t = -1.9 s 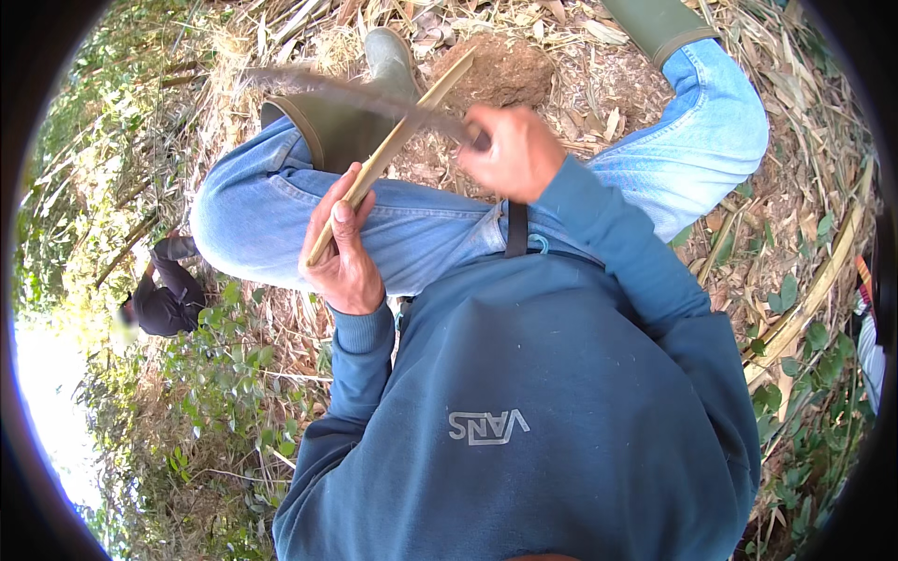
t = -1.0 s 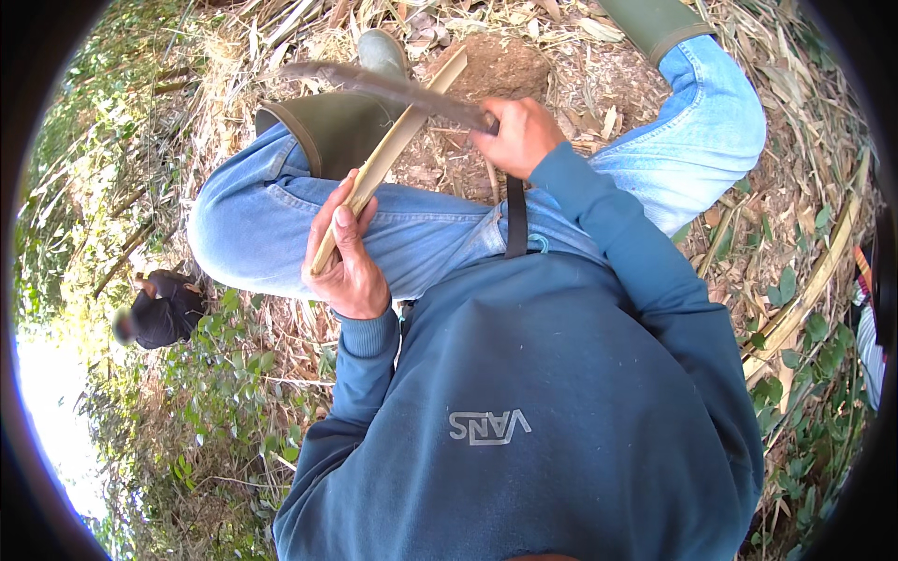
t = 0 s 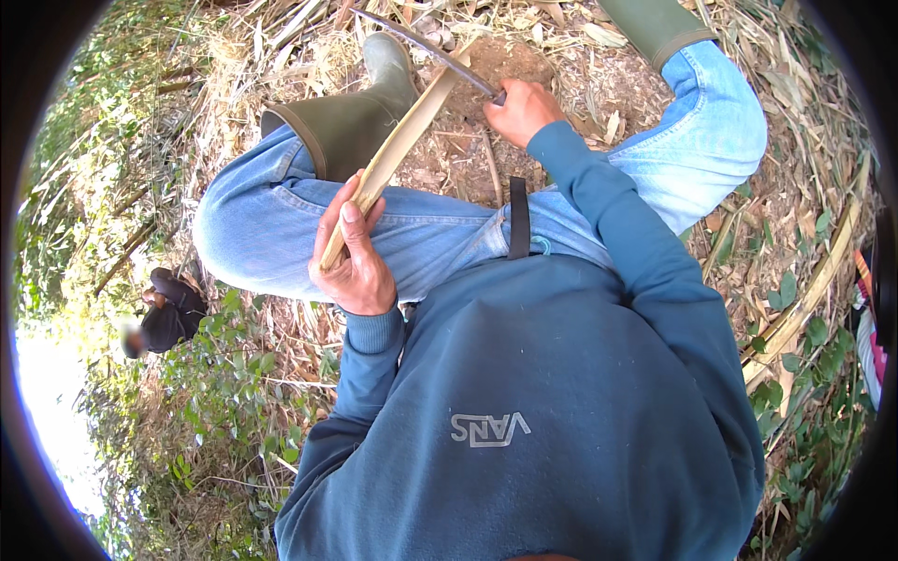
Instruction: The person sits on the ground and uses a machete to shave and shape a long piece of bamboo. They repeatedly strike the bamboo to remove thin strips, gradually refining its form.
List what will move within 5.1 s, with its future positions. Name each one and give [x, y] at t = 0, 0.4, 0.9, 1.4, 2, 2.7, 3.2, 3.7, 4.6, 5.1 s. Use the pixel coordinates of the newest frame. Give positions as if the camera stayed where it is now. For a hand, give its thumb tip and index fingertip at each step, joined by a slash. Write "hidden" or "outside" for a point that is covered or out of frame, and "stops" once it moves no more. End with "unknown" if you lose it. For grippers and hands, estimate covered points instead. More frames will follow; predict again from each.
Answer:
pale bamboo strip: [394, 149] [388, 152] [392, 150] [383, 161] [382, 157] [383, 159] [380, 160] [383, 159] [382, 169] [386, 161]
dark-bladed machete: [439, 55] [434, 63] [445, 44] [411, 80] [407, 89] [438, 66] [438, 64] [429, 81] [432, 77] [440, 74]
left hand: [343, 205]/[347, 181] [338, 208]/[342, 184] [342, 206]/[347, 182] [324, 218]/[332, 194] [320, 211]/[330, 191] [322, 212]/[331, 192] [322, 211]/[332, 190] [336, 215]/[342, 190] [337, 224]/[343, 198] [338, 215]/[347, 189]
right hand: [490, 107]/[499, 102] [487, 113]/[496, 109] [491, 96]/[500, 92] [469, 128]/[482, 122] [470, 134]/[482, 128] [488, 114]/[498, 113] [490, 111]/[502, 110] [490, 130]/[499, 123] [500, 119]/[510, 114] [500, 113]/[507, 107]

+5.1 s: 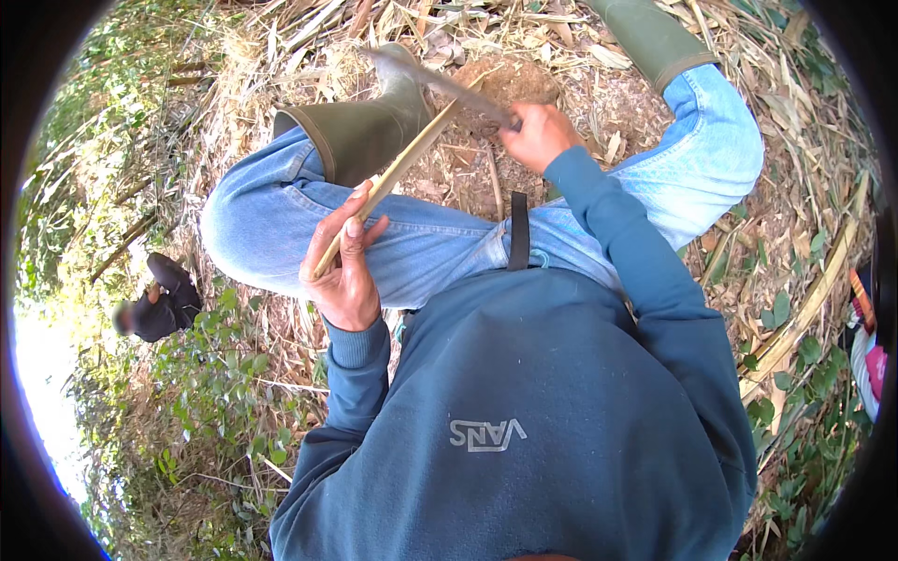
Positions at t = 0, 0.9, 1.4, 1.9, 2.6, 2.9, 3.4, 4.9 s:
dark-bladed machete: [452, 88] [465, 83] [466, 87] [470, 84] [463, 79] [474, 69] [498, 126] [471, 90]
left hand: [348, 217]/[357, 193] [362, 224]/[370, 203] [360, 224]/[368, 204] [355, 221]/[363, 199] [347, 217]/[353, 194] [348, 219]/[353, 194] [356, 222]/[363, 198] [384, 229]/[386, 213]

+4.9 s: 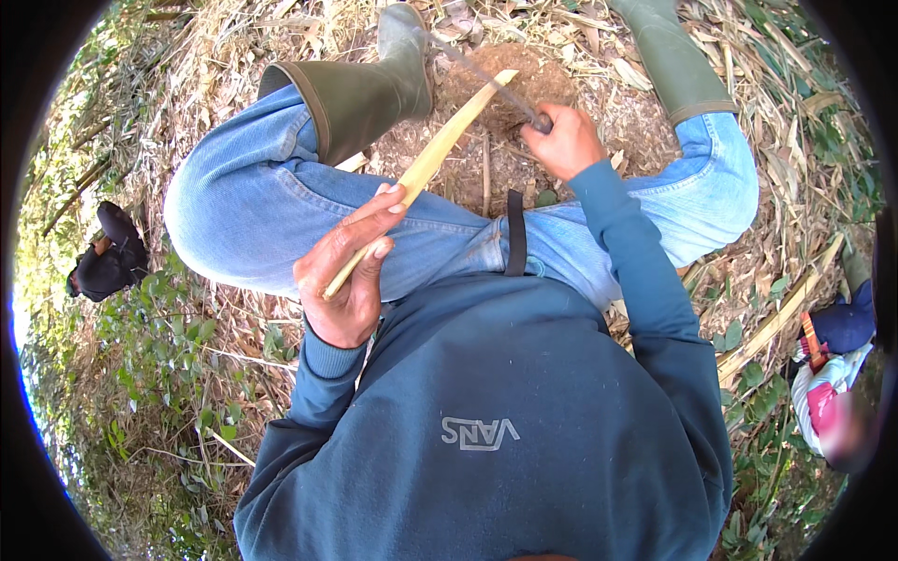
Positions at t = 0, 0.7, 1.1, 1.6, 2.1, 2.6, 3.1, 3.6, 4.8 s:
dark-bladed machete: [488, 79] [510, 51] [427, 100] [469, 75] [497, 54] [486, 59] [453, 73] [448, 64] [447, 72]
left hand: [392, 235]/[395, 216] [389, 231]/[394, 207] [377, 226]/[383, 201] [365, 223]/[374, 197] [366, 221]/[374, 194] [362, 221]/[370, 190] [350, 215]/[354, 181] [345, 214]/[351, 180] [361, 219]/[368, 187]
right hand: [527, 127]/[538, 124] [539, 112]/[551, 113] [502, 154]/[510, 143] [508, 130]/[518, 128] [516, 118]/[523, 116] [517, 112]/[523, 109] [494, 131]/[504, 132] [495, 124]/[503, 123] [505, 130]/[511, 127]

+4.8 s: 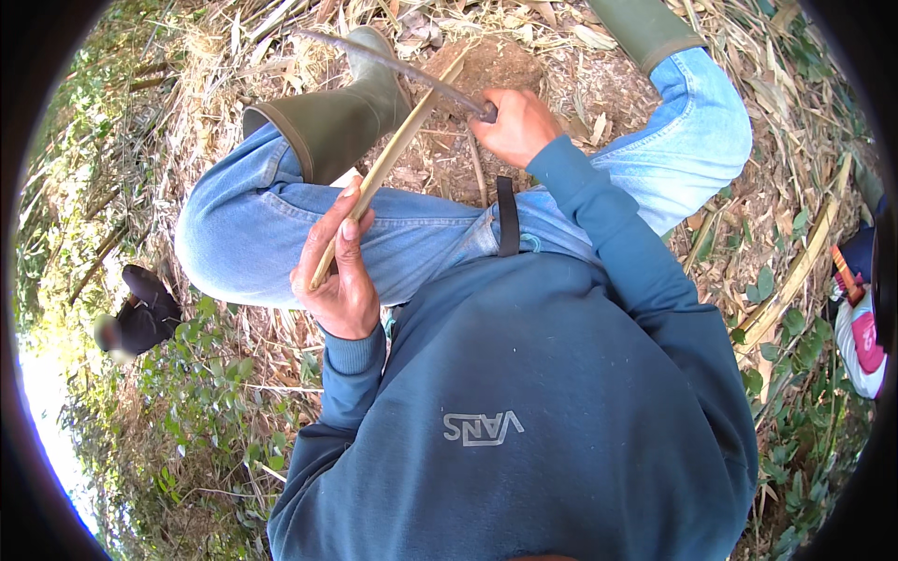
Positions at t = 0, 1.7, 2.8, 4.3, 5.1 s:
dark-bladed machete: [414, 74] [418, 55] [386, 97] [412, 68] [411, 77]
left hand: [345, 218]/[349, 189] [329, 211]/[338, 183] [328, 208]/[340, 185] [324, 213]/[339, 191] [323, 217]/[336, 193]
right hand: [481, 116]/[488, 112] [468, 105]/[478, 103] [459, 142]/[467, 135] [465, 122]/[472, 115] [476, 117]/[487, 114]

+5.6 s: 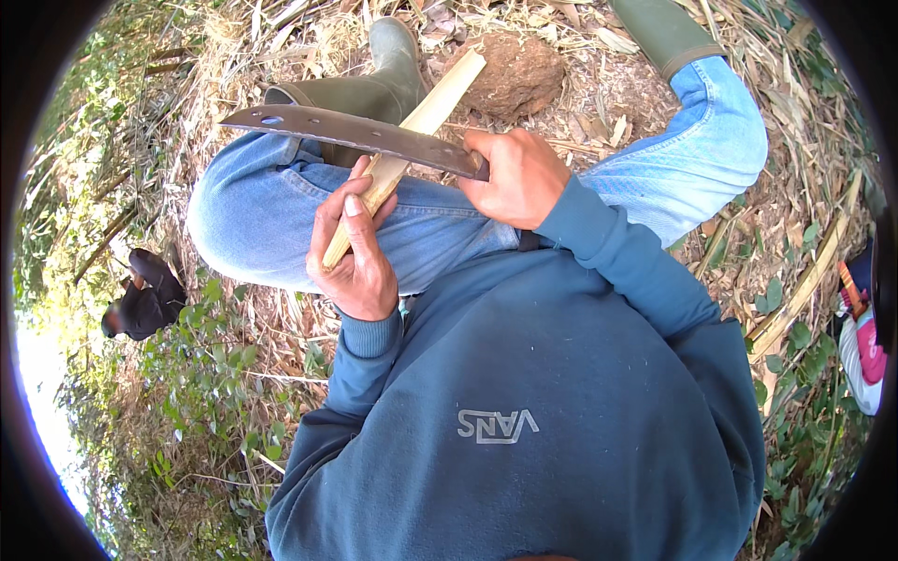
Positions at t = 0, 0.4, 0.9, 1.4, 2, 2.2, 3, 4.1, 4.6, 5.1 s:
pale bamboo strip: [400, 151] [401, 147] [397, 150] [401, 151] [401, 153] [397, 150] [410, 151] [391, 142] [399, 125] [399, 112]
dark-bladed machete: [375, 137] [403, 94] [394, 115] [444, 59] [450, 61] [421, 81] [391, 126] [376, 131] [366, 130] [373, 116]
left hand: [349, 198]/[363, 175] [351, 195]/[366, 172] [348, 198]/[362, 176] [349, 199]/[363, 175] [349, 198]/[363, 176] [344, 198]/[359, 175] [358, 186]/[376, 175] [310, 157]/[356, 158] [272, 150]/[351, 154] [267, 151]/[348, 154]
right hand: [471, 166]/[480, 160] [479, 148]/[487, 141] [480, 147]/[489, 144] [489, 118]/[499, 116] [496, 113]/[507, 112] [495, 122]/[504, 119] [477, 170]/[484, 154] [479, 186]/[495, 174] [475, 171]/[489, 161] [483, 174]/[490, 156]

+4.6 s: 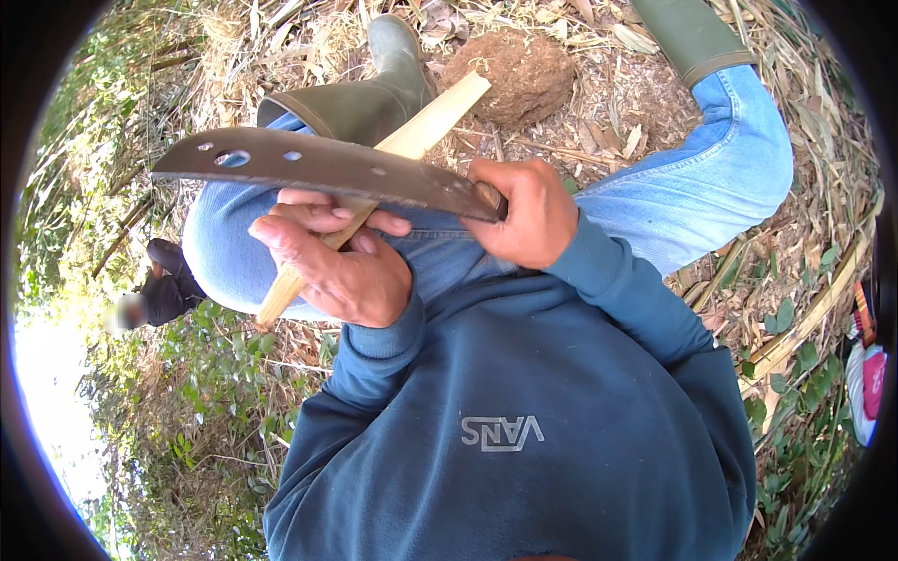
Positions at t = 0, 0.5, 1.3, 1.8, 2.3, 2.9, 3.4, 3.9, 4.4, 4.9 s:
pale bamboo strip: [372, 189] [372, 173] [391, 149] [386, 149] [379, 165] [387, 146] [385, 145] [388, 137] [360, 137] [363, 141]
dark-bladed machete: [351, 170] [358, 155] [339, 213] [387, 115] [360, 153] [424, 78] [422, 76] [451, 71] [499, 44] [362, 138]
left hand: [248, 240]/[328, 221] [243, 242]/[322, 229] [235, 234]/[308, 214] [249, 210]/[327, 211] [242, 216]/[320, 217] [243, 207]/[321, 211] [238, 204]/[316, 210] [248, 195]/[315, 206] [242, 186]/[288, 170] [296, 181]/[302, 171]
right hand: [465, 209]/[481, 196] [473, 212]/[482, 191] [472, 204]/[487, 184] [484, 174]/[493, 159] [485, 181]/[486, 164] [494, 147]/[500, 140] [490, 135]/[502, 136] [502, 129]/[512, 130] [518, 109]/[525, 110] [474, 184]/[480, 168]

